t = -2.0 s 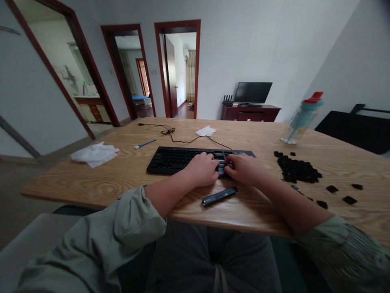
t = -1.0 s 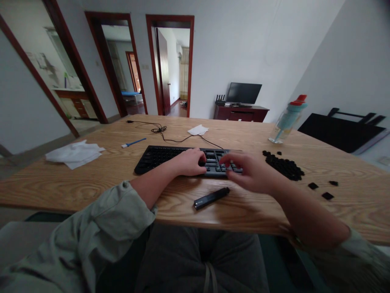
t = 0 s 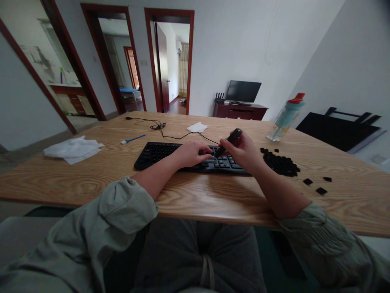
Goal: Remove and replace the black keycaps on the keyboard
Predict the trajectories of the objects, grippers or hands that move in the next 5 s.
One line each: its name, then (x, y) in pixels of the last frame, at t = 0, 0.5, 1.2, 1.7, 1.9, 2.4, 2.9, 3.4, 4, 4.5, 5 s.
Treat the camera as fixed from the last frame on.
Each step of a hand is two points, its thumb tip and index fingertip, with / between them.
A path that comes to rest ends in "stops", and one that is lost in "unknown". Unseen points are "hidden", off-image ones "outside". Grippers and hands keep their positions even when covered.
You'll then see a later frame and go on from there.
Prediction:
long black pry tool: (229, 142) (235, 141) (241, 158) (233, 145) (233, 146) (226, 147) (221, 142) (213, 134) (183, 112) (175, 132) (174, 135)
left hand: (211, 157)/(213, 155) (213, 160)/(215, 158) (212, 163)/(212, 166) (223, 157)/(225, 148) (222, 155)/(225, 150) (222, 154)/(222, 153) (215, 151)/(215, 153) (212, 144)/(208, 149) (192, 122)/(186, 131) (179, 138)/(174, 143) (177, 141)/(168, 147)
right hand: (220, 140)/(228, 141) (224, 137)/(231, 137) (225, 160)/(227, 160) (222, 154)/(220, 149) (220, 150)/(221, 149) (232, 148)/(225, 148) (219, 163)/(217, 162) (218, 161)/(213, 158) (218, 162)/(210, 156) (223, 164)/(213, 158) (220, 168)/(211, 164)

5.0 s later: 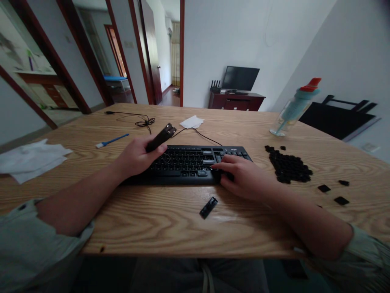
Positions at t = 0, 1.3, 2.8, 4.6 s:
long black pry tool: (160, 139) hidden (134, 140) (131, 140)
long black keycap: (209, 208) (209, 208) (218, 199) (219, 199)
right hand: (222, 177)/(210, 171) (216, 181)/(206, 172) (223, 198)/(226, 197) unknown

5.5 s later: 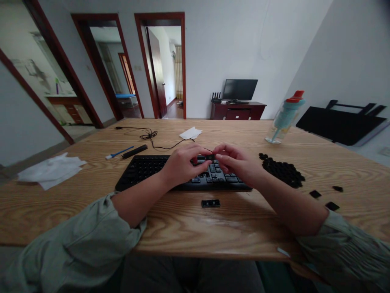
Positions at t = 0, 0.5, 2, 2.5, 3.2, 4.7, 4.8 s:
small black keycap: (210, 157) (136, 155) (187, 178) stops
left hand: (208, 161)/(211, 154) (137, 160)/(135, 156) (186, 182)/(189, 178) (186, 182)/(191, 182) stops
right hand: (216, 156)/(215, 155) (226, 152)/(225, 144) (220, 174)/(217, 169) (220, 174)/(217, 173) (222, 175)/(217, 173) (226, 170)/(222, 169) (226, 169)/(223, 168)

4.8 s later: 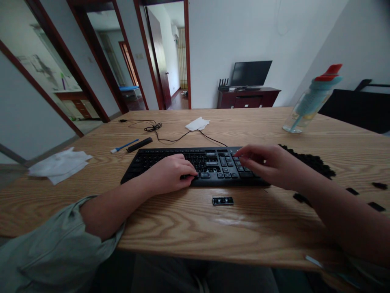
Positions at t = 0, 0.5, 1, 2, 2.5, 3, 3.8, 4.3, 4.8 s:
small black keycap: (196, 176) (206, 157) (212, 159) (161, 140) (143, 153) (139, 154) (222, 166) (263, 223) (257, 219)
left hand: (192, 176)/(197, 177) (203, 159)/(207, 158) (210, 160)/(215, 161) (158, 144)/(163, 138) (141, 155)/(147, 150) (141, 157)/(140, 155) (215, 166)/(222, 169) (259, 225)/(258, 226) (230, 195)/(235, 196)

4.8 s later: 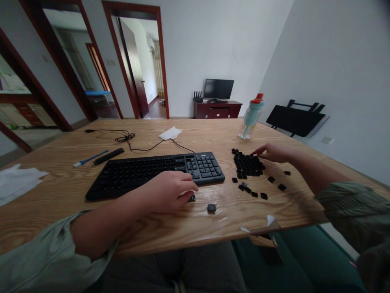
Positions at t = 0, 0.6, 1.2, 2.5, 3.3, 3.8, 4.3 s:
small black keycap: hidden (244, 153) (237, 147) (175, 165) (87, 176) (94, 174) (128, 167)
left hand: (191, 193)/(197, 195) (185, 192)/(190, 195) (182, 189)/(188, 190) (173, 170)/(175, 163) (82, 181)/(90, 173) (88, 177)/(95, 173) (127, 170)/(127, 169)

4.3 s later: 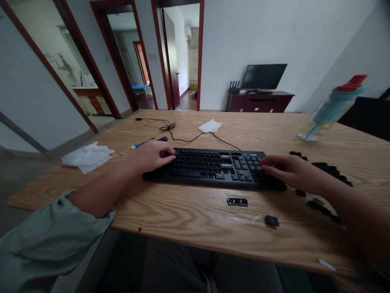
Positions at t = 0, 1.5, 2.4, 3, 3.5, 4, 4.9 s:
small black keycap: (174, 155) (227, 161) (227, 162) (226, 161) (228, 161) (228, 161) hidden
left hand: (175, 157)/(173, 156) (223, 162)/(226, 163) (222, 161)/(226, 163) (219, 160)/(226, 163) (218, 161)/(229, 162) (218, 162)/(228, 162) (218, 156)/(227, 151)

